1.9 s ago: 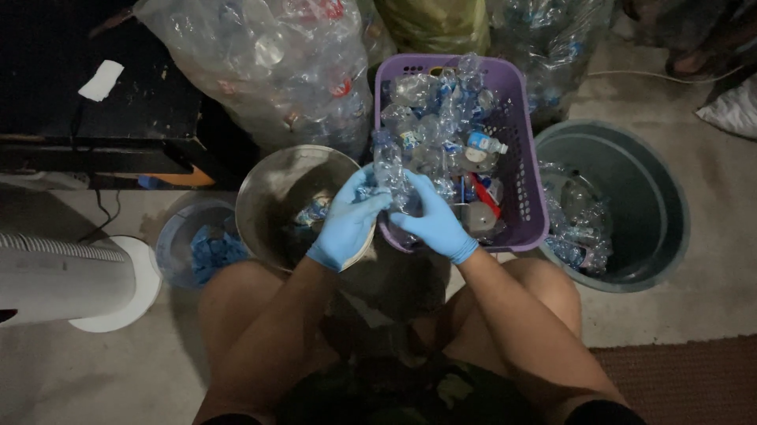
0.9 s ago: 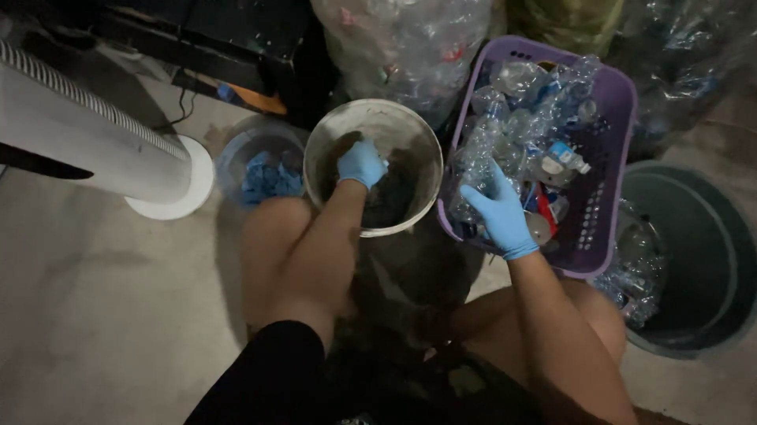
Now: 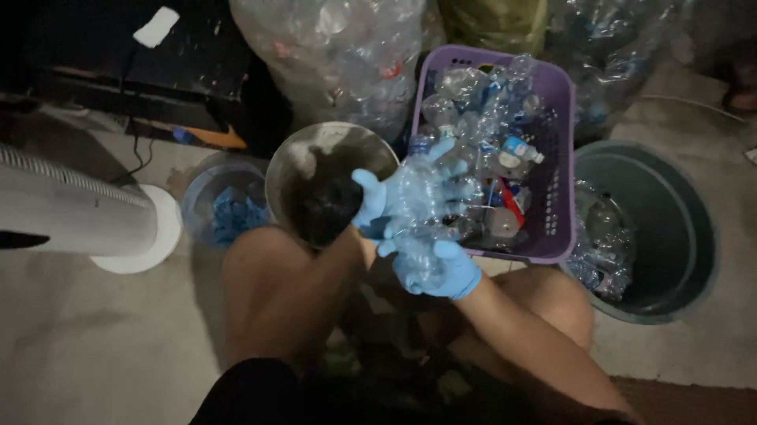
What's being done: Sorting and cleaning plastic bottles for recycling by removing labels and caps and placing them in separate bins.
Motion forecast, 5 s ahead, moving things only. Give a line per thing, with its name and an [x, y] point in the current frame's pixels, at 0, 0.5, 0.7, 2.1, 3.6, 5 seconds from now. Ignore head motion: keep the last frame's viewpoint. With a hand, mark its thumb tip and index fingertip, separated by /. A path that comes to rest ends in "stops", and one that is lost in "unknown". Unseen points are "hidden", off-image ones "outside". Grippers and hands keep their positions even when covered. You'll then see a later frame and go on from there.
clear plastic bottle with blue neck: [416, 213] [406, 214] [404, 210] [390, 204] [583, 229] hidden
left hand: [414, 164]/[455, 139] [406, 186]/[420, 170] [420, 177]/[422, 176] [398, 172]/[387, 164] [430, 202]/[406, 170] [438, 206]/[409, 168]
right hand: [442, 248]/[396, 238] [422, 255]/[397, 232] [392, 246]/[388, 231] [393, 226]/[400, 222] [595, 236]/[587, 238] [448, 186]/[468, 183]

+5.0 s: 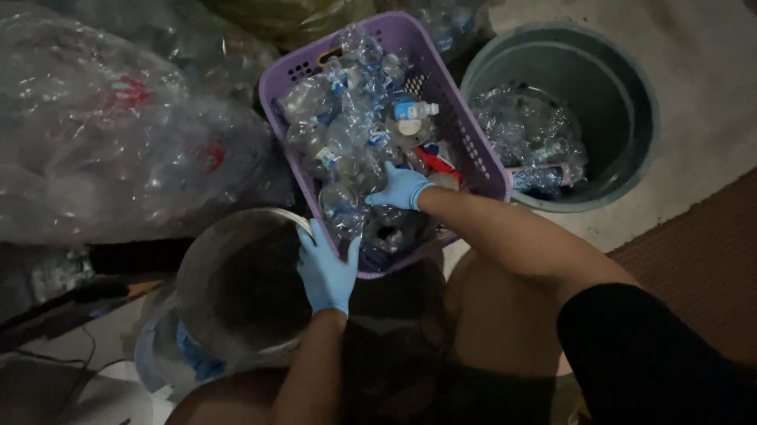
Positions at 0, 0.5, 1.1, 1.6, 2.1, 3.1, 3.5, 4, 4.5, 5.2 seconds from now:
clear ribbed plastic bottle: [369, 163] [388, 154] [343, 247] [315, 303] [311, 270] [327, 253] [321, 257] [404, 164] [535, 143] [556, 154]
left hand: [360, 240]/[311, 222] [359, 241]/[309, 224] [297, 226]/[301, 215] [274, 274]/[298, 239] [312, 234]/[306, 247] [317, 226]/[315, 230] [317, 229]/[310, 233] [359, 252]/[319, 232] [345, 242]/[315, 239] [347, 233]/[312, 220]
right hand: [364, 204]/[383, 181] [382, 168]/[380, 159] [359, 262]/[332, 258] [347, 310]/[309, 319] [309, 302]/[314, 296] [339, 278]/[345, 277] [331, 287]/[341, 278] [396, 216]/[414, 189] [529, 165]/[535, 162] [550, 152]/[552, 151]

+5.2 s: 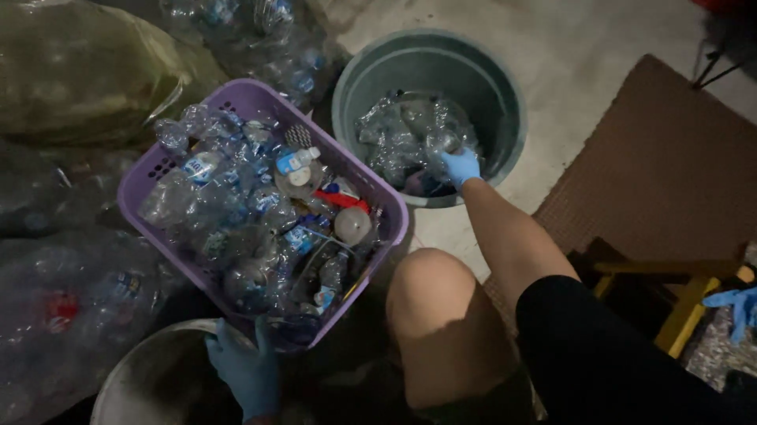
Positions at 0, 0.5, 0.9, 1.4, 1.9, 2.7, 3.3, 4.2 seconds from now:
small white bottle with blue label: [297, 159] [297, 159] [297, 160] [302, 161] [253, 162] [263, 352] [207, 339] [172, 353]
dark-handled scissors: hidden hidden hidden hidden hidden hidden [288, 330] [260, 334]
left hand: [260, 320]/[221, 320] [265, 319]/[220, 315] [264, 318]/[217, 316] [268, 315]/[218, 316] [267, 322]/[215, 328] [214, 410]/[227, 376] [198, 367]/[196, 356] [116, 400]/[145, 372]
right hand: [435, 152]/[439, 149] [378, 151]/[375, 133] [304, 181]/[303, 176] [309, 158]/[300, 146] [254, 182]/[263, 163] outside/[203, 385] [283, 333]/[284, 313] [270, 345]/[246, 325]

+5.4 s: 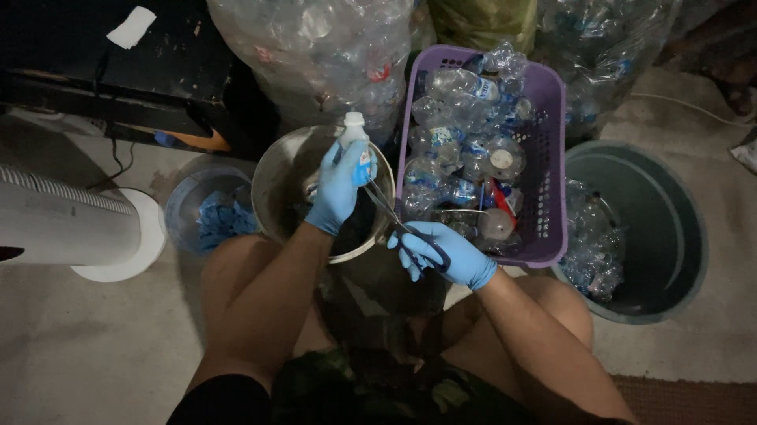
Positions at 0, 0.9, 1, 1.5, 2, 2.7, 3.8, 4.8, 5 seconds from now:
left hand: [367, 140]/[367, 139] [366, 146]/[369, 139] [365, 145]/[371, 142] [353, 139]/[361, 142] [353, 142]/[358, 146] [356, 140]/[371, 149] [354, 141]/[366, 140] [341, 131]/[359, 138] [344, 133]/[360, 139]
right hand: [401, 233]/[398, 249] [393, 247]/[398, 253] [393, 242]/[394, 242] [393, 248]/[391, 249] [392, 247]/[394, 256] stops

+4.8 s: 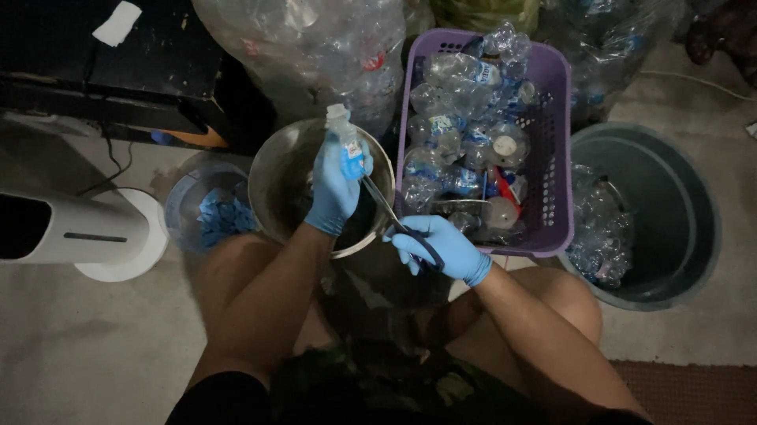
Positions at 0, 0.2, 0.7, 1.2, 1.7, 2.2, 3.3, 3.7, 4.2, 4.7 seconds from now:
small white bottle with blue label: [348, 143] [348, 143] [353, 146] [369, 154] [362, 150] [349, 143] [338, 134] [352, 138] [411, 169] [429, 164]
dark-handled scissors: [399, 224] [398, 224] [399, 225] [410, 231] [402, 232] [391, 228] [424, 196] [416, 206] [419, 215] [419, 215]
left hand: [336, 126]/[355, 132] [339, 127]/[356, 132] [350, 135]/[358, 132] [379, 158]/[376, 131] [360, 144]/[363, 131] [332, 121]/[359, 129] [323, 117]/[336, 131] [357, 126]/[357, 131] [423, 173]/[415, 155] [326, 105]/[291, 78]
right hand: [390, 239]/[389, 244] [391, 239]/[392, 246] [392, 240]/[391, 245] [400, 242]/[412, 259] [393, 249]/[398, 255] [381, 247]/[381, 235] [427, 214]/[431, 203] [419, 218]/[425, 216] [404, 193]/[407, 169] [422, 176]/[427, 162]

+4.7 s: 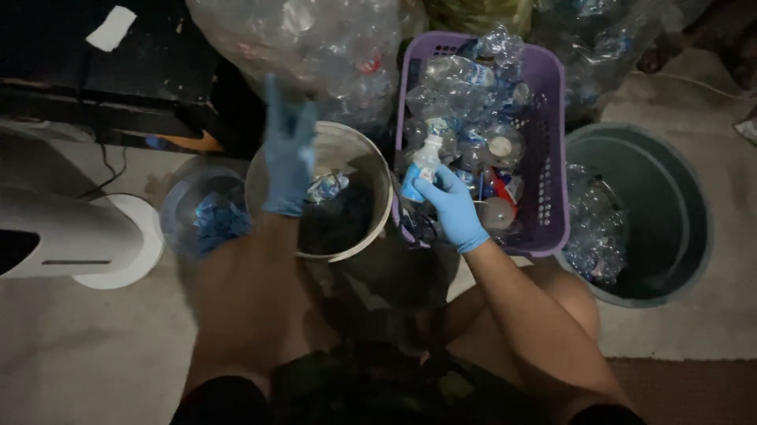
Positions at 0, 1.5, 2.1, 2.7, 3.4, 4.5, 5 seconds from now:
small white bottle with blue label: [422, 168] [423, 155] [424, 154] [428, 154] [438, 155] [430, 162] [431, 160]
left hand: [318, 110]/[283, 84] [402, 188]/[401, 186] [405, 187]/[405, 188] [409, 188]/[412, 185] [418, 188]/[420, 179] [422, 200]/[430, 181] [419, 198]/[429, 177]
right hand: [415, 180]/[420, 165] [409, 166]/[430, 166] [411, 168]/[432, 168] [411, 170]/[433, 169] [424, 161]/[442, 169] [422, 196]/[424, 177] [423, 198]/[420, 169]

